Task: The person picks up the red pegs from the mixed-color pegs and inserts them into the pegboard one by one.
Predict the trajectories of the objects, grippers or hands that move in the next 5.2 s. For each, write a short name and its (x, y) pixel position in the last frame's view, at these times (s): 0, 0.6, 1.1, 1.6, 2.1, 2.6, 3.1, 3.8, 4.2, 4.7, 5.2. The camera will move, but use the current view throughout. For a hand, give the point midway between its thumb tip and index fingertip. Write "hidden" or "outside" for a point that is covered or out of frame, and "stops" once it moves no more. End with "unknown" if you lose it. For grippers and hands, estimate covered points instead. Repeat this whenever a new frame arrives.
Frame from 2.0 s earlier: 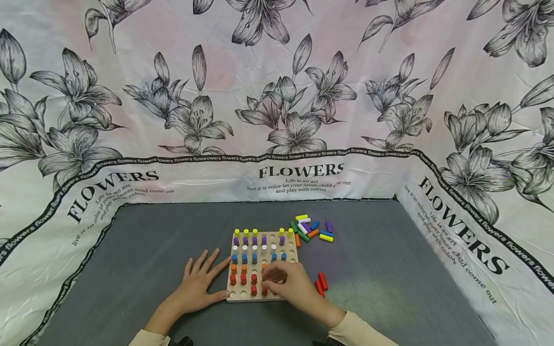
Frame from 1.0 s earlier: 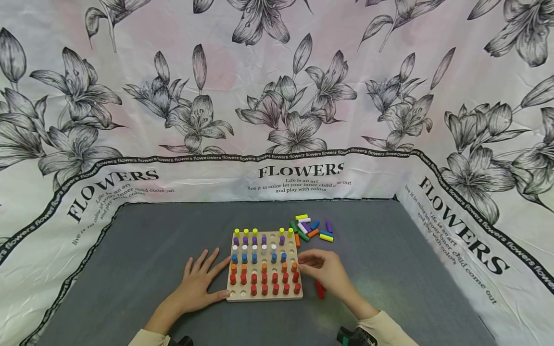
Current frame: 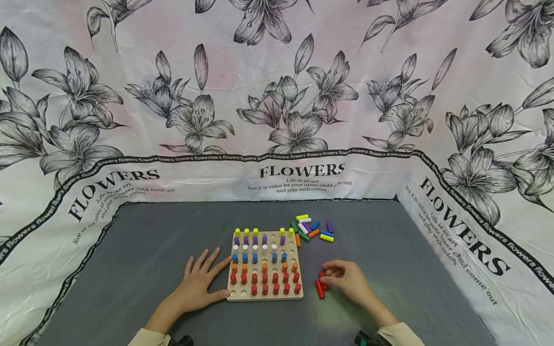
red peg: (323, 281) (323, 278) (320, 270) (318, 269) (312, 265) (304, 261) (291, 263) (269, 270) (258, 272) (247, 280) (246, 283)
right hand: (325, 272) (324, 273) (321, 270) (320, 269) (315, 265) (305, 263) (293, 263) (272, 270) (260, 272) (250, 281) (249, 283)

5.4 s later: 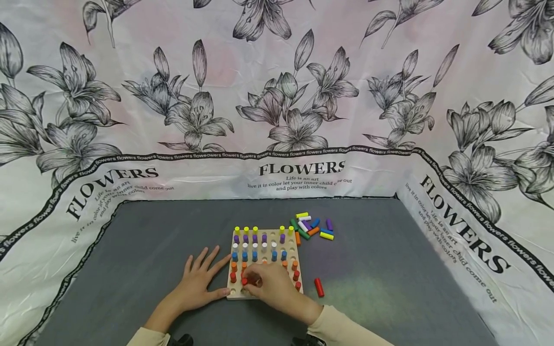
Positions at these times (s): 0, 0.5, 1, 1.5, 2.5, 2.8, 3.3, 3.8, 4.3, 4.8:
right hand: (248, 282) (247, 285) (247, 286) (246, 287) (270, 274) (288, 269) (310, 273) (320, 281) stops

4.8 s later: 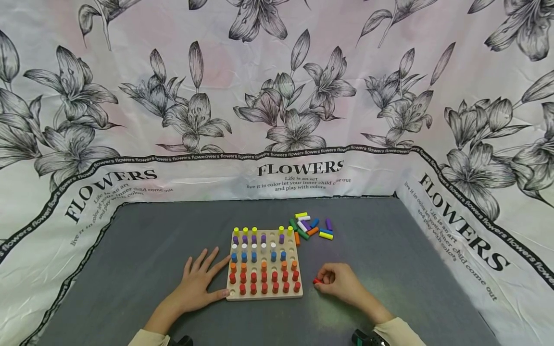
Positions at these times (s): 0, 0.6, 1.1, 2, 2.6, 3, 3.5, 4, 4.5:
red peg: (317, 282) (306, 277) (290, 272) (267, 273) (246, 275) (237, 277) (230, 284) stops
right hand: (319, 283) (308, 279) (293, 273) (269, 275) (251, 276) (241, 277) (234, 284) stops

